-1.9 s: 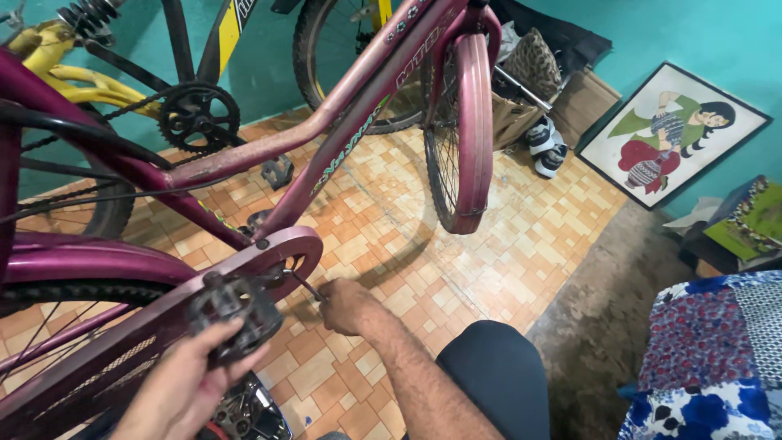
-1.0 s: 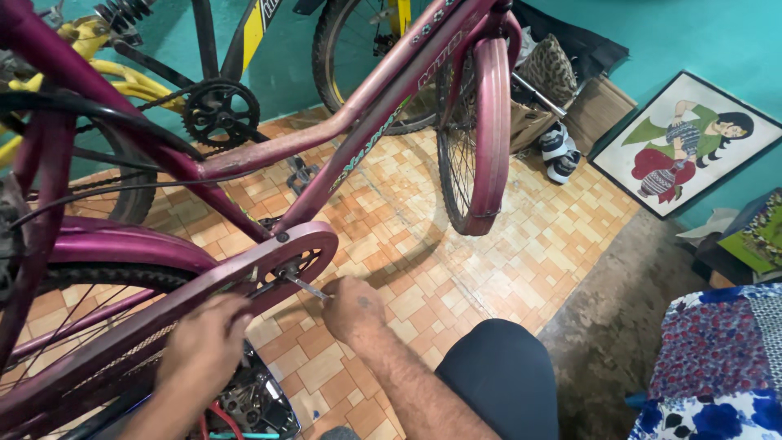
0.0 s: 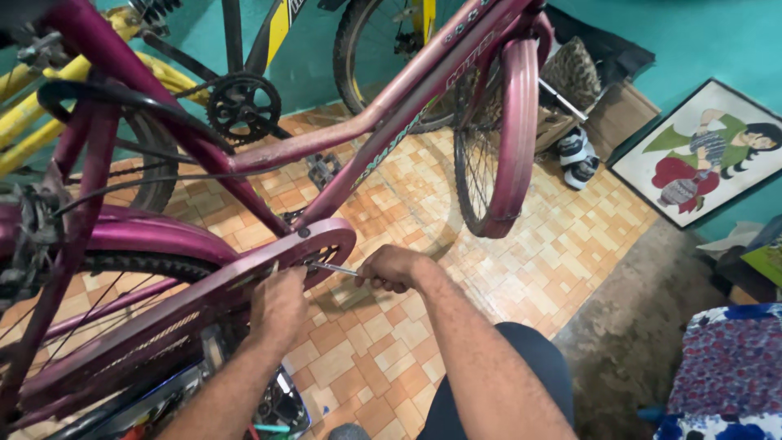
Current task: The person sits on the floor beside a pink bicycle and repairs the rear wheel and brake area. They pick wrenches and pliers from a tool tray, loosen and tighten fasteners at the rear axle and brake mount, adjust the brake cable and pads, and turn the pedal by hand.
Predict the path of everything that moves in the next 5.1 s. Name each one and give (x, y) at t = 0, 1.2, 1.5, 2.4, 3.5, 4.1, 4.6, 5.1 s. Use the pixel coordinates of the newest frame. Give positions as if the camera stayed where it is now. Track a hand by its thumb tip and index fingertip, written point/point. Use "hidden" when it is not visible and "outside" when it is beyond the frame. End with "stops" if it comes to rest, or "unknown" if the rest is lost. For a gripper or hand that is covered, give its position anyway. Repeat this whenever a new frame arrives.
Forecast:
black bicycle pedal with crank arm (chain side): (216, 348) hidden hidden hidden (269, 358) (277, 355) stops
long silver wrench: (342, 270) (341, 277) (336, 276) (334, 269) (350, 301) (310, 358) outside (199, 402)
left hand: (294, 285)/(302, 277) (295, 284)/(308, 277) (293, 280)/(305, 279) (293, 288)/(305, 280) (294, 289)/(301, 283) (305, 287)/(313, 285) outside/(249, 431) outside
right hand: (363, 274)/(359, 287) (358, 279)/(360, 293) (353, 282)/(355, 295) (350, 270)/(356, 281) (338, 289)/(337, 299) (319, 339)/(308, 343) outside outside

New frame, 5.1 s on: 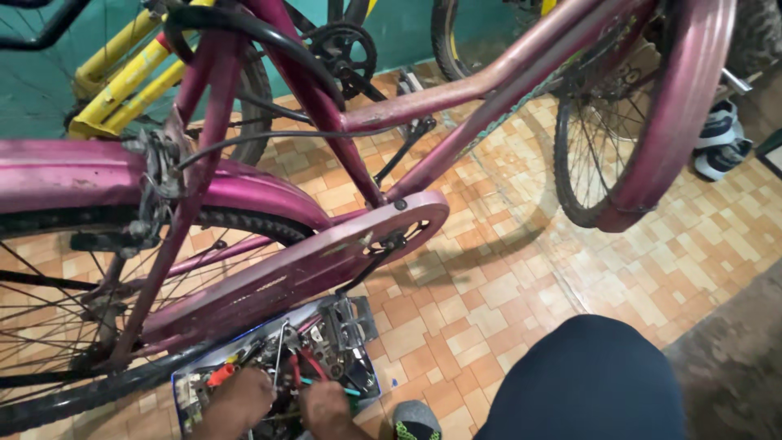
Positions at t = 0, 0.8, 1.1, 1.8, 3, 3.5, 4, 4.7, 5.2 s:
short silver socket wrench: hidden hidden (337, 364) (412, 246) (413, 241) (394, 242) (389, 246) (383, 246) (389, 241)
left hand: (274, 392)/(268, 394) (280, 400)/(273, 397) (328, 358)/(324, 365) (393, 250)/(393, 254) (376, 248)/(372, 246) (376, 245)/(378, 248) (378, 242)/(376, 246) (373, 262)/(370, 263) (366, 308)/(358, 312)
right hand: (300, 392)/(302, 392) (309, 401)/(310, 392) (329, 370)/(326, 365) (421, 241)/(424, 239) (430, 241)/(427, 246) (404, 240)/(404, 228) (386, 263)/(389, 278) (385, 257)/(393, 257) (393, 257)/(398, 270)

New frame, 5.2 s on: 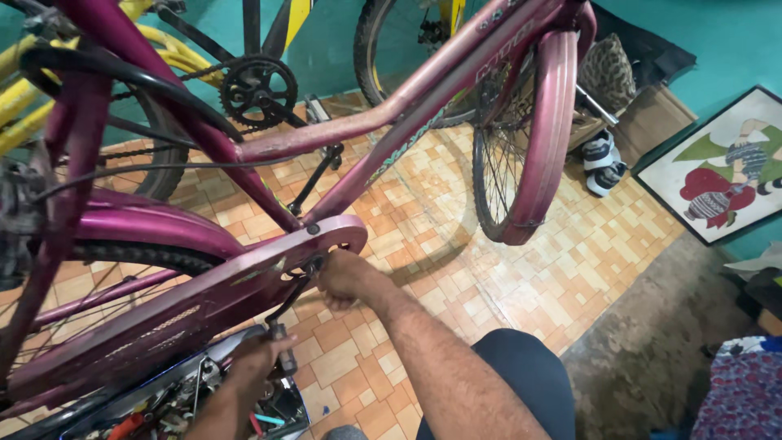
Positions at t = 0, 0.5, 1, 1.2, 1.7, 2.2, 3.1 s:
black bicycle pedal with crank arm (chain side): (281, 348) (282, 349) (284, 349) (287, 349) (320, 333) (353, 316) (353, 297)
left hand: (296, 335)/(288, 341) (297, 346)/(290, 340) (286, 357)/(280, 343) (301, 354)/(287, 343) (366, 321)/(361, 316) (309, 276)/(317, 278) (308, 274)/(308, 271)
right hand: (320, 281)/(325, 293) (326, 285)/(326, 288) (329, 290)/(328, 288) (323, 278)/(326, 288) (324, 281)/(332, 282) (336, 288)/(342, 286) (362, 290)/(360, 296)

